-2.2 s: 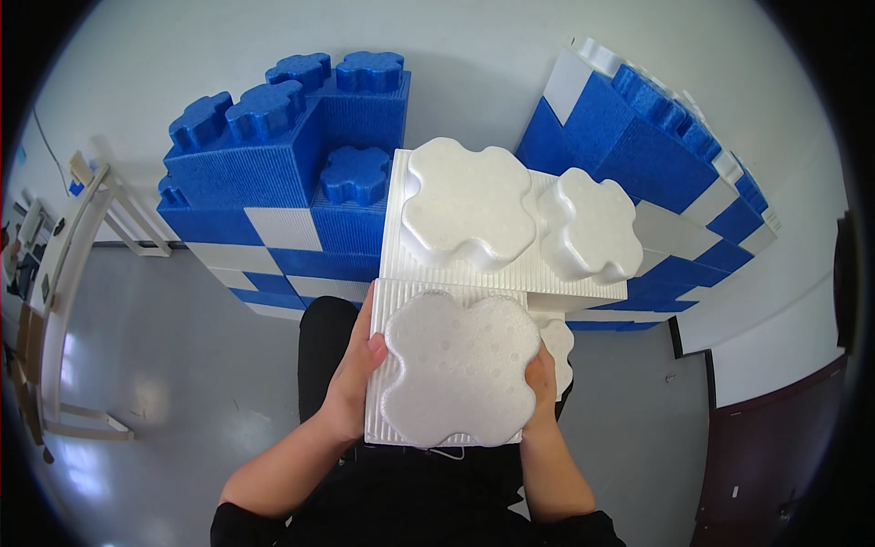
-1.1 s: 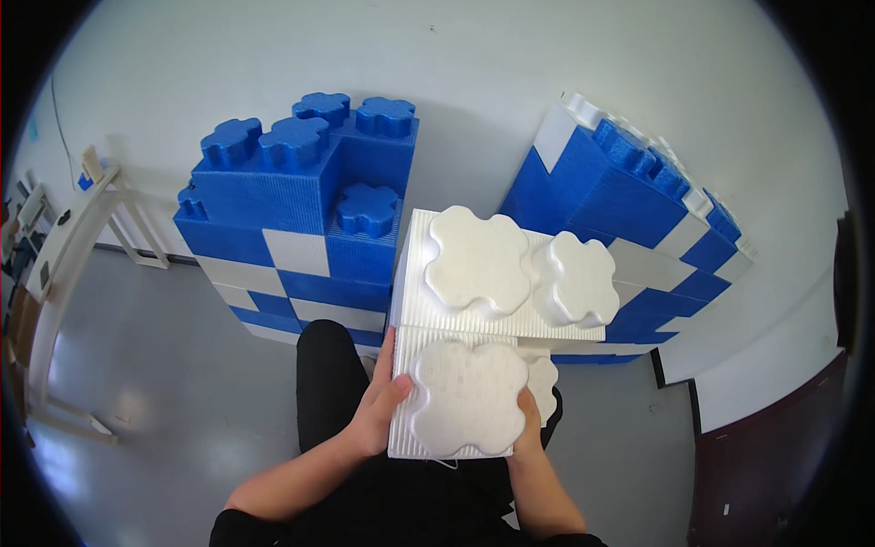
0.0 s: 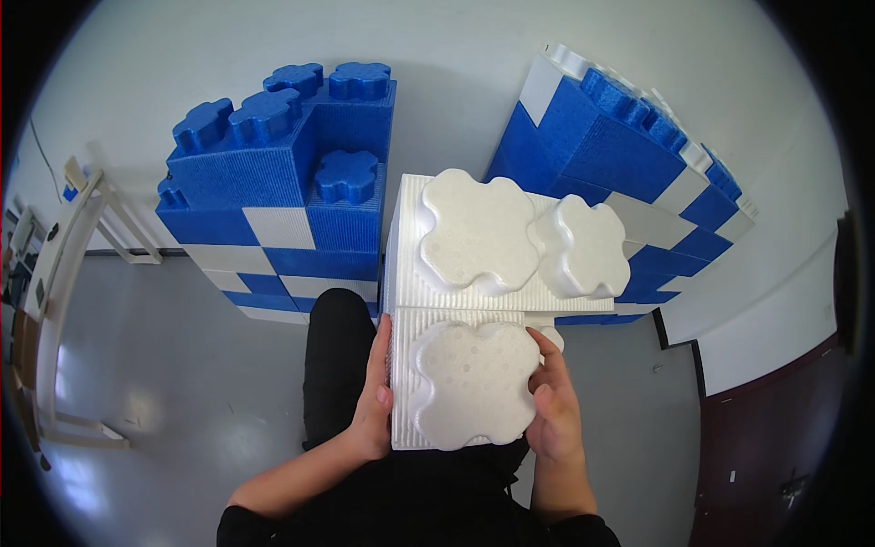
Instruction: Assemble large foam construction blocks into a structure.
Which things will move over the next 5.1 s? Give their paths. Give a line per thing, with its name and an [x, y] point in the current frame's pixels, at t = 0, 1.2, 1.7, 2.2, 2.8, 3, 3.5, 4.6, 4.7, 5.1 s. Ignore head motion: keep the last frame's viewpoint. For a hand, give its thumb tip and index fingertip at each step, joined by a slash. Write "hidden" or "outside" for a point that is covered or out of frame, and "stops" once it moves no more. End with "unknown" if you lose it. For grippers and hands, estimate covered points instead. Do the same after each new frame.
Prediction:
small white single-stud foam block: [466, 382] [426, 369] [603, 371] [571, 349] [557, 343] [556, 339] [548, 348] stops
left hand: [383, 388]/[385, 319] [425, 409]/[385, 325] [422, 375]/[379, 303] [439, 369]/[373, 297] [433, 368]/[369, 299] [431, 366]/[369, 297] [434, 371]/[370, 302] [429, 376]/[367, 310] stops
right hand: [534, 390]/[525, 327] [495, 429]/[453, 306] [651, 424]/[687, 289] [612, 402]/[618, 287] [560, 437]/[597, 292] [556, 414]/[595, 288] [590, 332]/[611, 328] [590, 326]/[605, 345] stops

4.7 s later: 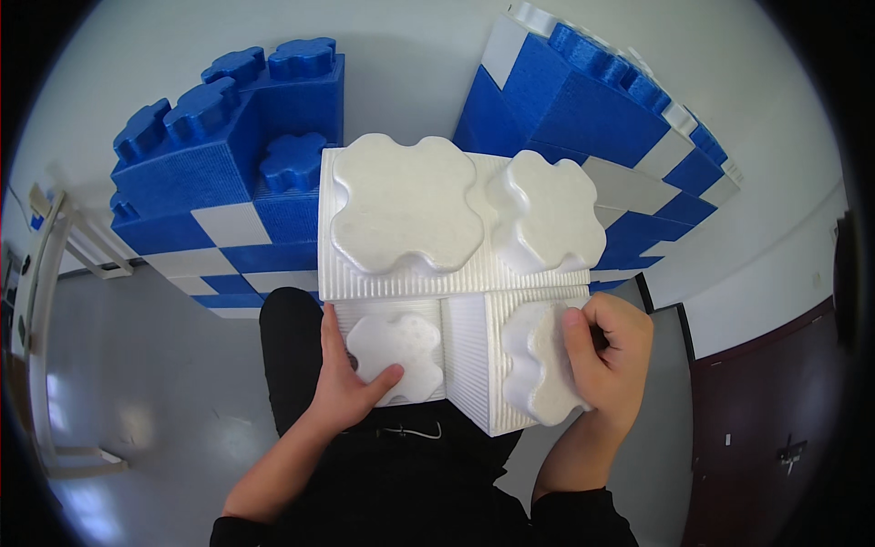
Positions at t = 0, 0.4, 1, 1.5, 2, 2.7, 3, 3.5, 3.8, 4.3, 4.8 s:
small white single-stud foam block: [515, 361] [515, 361] [515, 361] [515, 361] [515, 361] [502, 359] [551, 413] [295, 414] [279, 394] [296, 379] [310, 376]
right hand: [568, 313]/[589, 337] [570, 313]/[591, 338] [567, 314]/[588, 335] [550, 310]/[569, 326] [566, 395]/[534, 302] [573, 391]/[547, 300] [642, 416]/[703, 314] [457, 454]/[386, 326] [454, 446]/[379, 313] [445, 428]/[364, 312] [443, 425]/[372, 323]

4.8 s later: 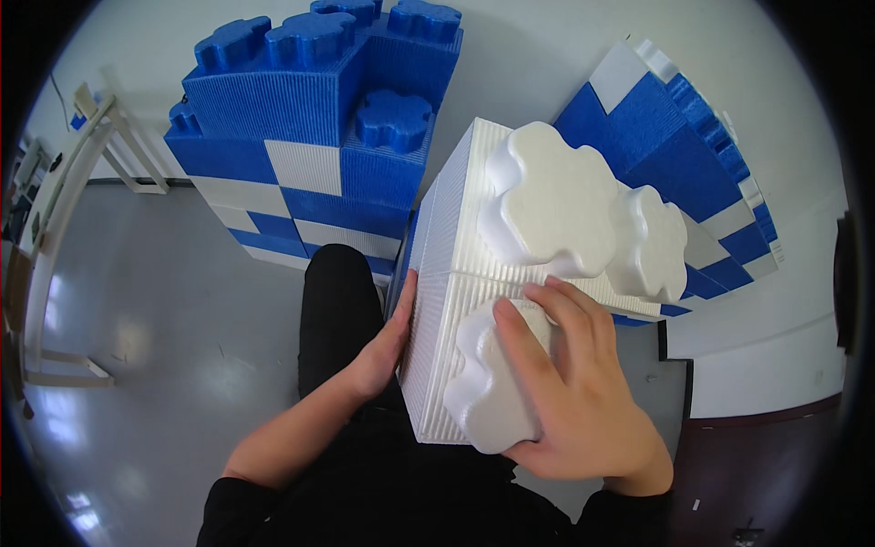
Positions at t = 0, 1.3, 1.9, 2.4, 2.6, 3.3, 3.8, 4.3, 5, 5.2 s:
small white single-stud foam block: [479, 364] [511, 365] [502, 366] [501, 365] [509, 367] [506, 367] [519, 374] [635, 406] [606, 373] [600, 372]
left hand: [400, 302]/[417, 277] [476, 441]/[424, 258] [462, 438]/[446, 287] [466, 439]/[447, 286] [459, 436]/[442, 285] [537, 204]/[562, 140] [527, 202]/[566, 190] [522, 204]/[561, 185] [515, 200]/[554, 178] [518, 202]/[555, 179]
right hand: [511, 424]/[497, 312] [570, 322]/[573, 335] [570, 324]/[572, 338] [581, 378]/[610, 339] [504, 430]/[536, 309] [486, 407]/[476, 294] [517, 431]/[491, 313] [631, 451]/[699, 342] [614, 413]/[649, 314] [615, 408]/[642, 313]

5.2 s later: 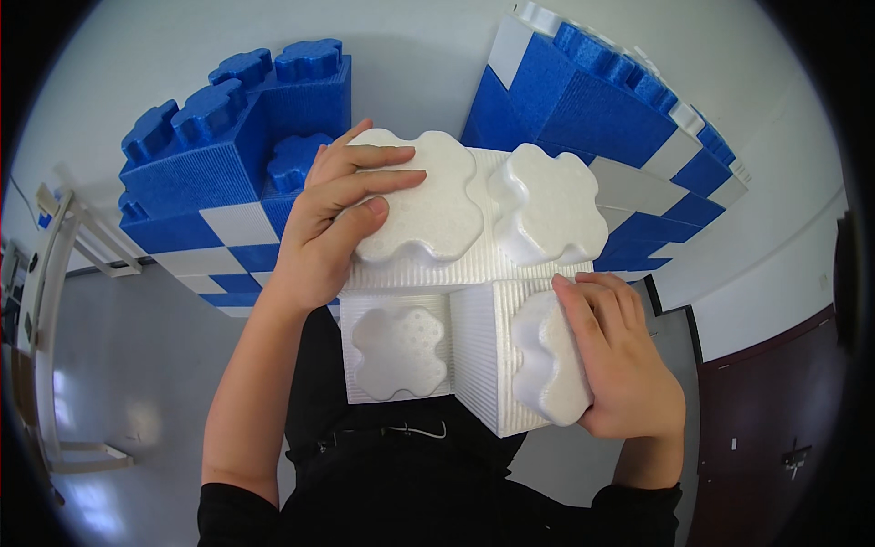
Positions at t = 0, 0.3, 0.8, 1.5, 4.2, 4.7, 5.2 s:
right hand: [567, 387]/[558, 282] [564, 385]/[548, 285] [539, 410]/[545, 298] [542, 328]/[568, 347] unknown

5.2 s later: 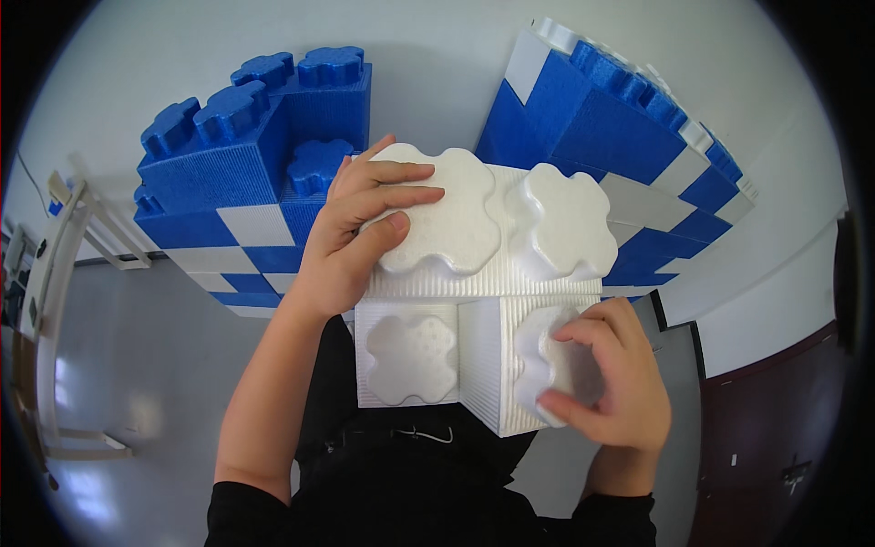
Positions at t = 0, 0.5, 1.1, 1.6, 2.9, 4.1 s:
small white single-stud foam block: [526, 364] [529, 361] [529, 366] [473, 400] [418, 377] [428, 379]
right hand: [554, 386]/[576, 346] [563, 393]/[542, 304] [573, 405]/[566, 312] [531, 454]/[526, 324] [430, 421]/[368, 315] [531, 324]/[536, 340]

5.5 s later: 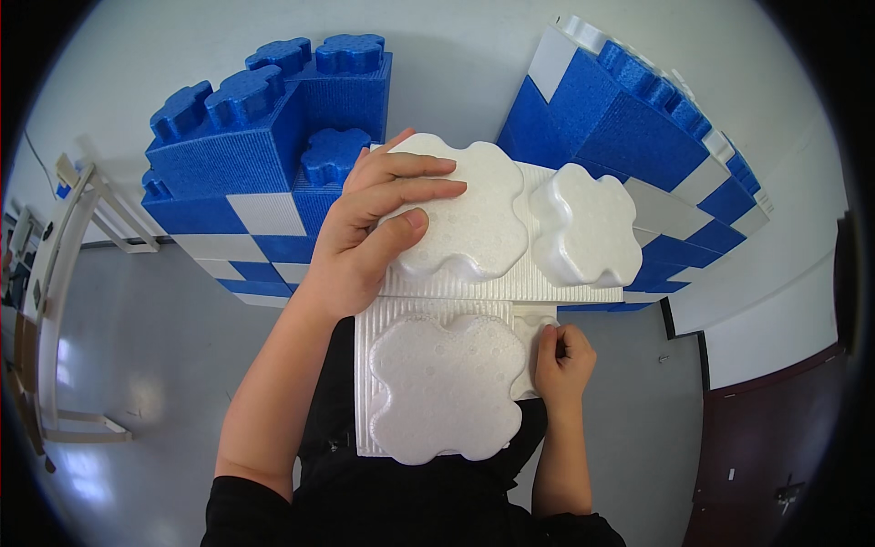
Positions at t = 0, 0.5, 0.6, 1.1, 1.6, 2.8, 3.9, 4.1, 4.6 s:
small white single-stud foam block: [443, 384] [443, 384] [443, 384] [443, 384] [443, 384] [439, 409] [554, 377] stops
right hand: [547, 327]/[552, 345] [548, 327]/[552, 345] [548, 327]/[551, 345] [548, 327]/[552, 345] [534, 377]/[556, 345] [495, 490]/[424, 350] [582, 419]/[593, 308] [583, 412]/[589, 310] [575, 426]/[591, 314]

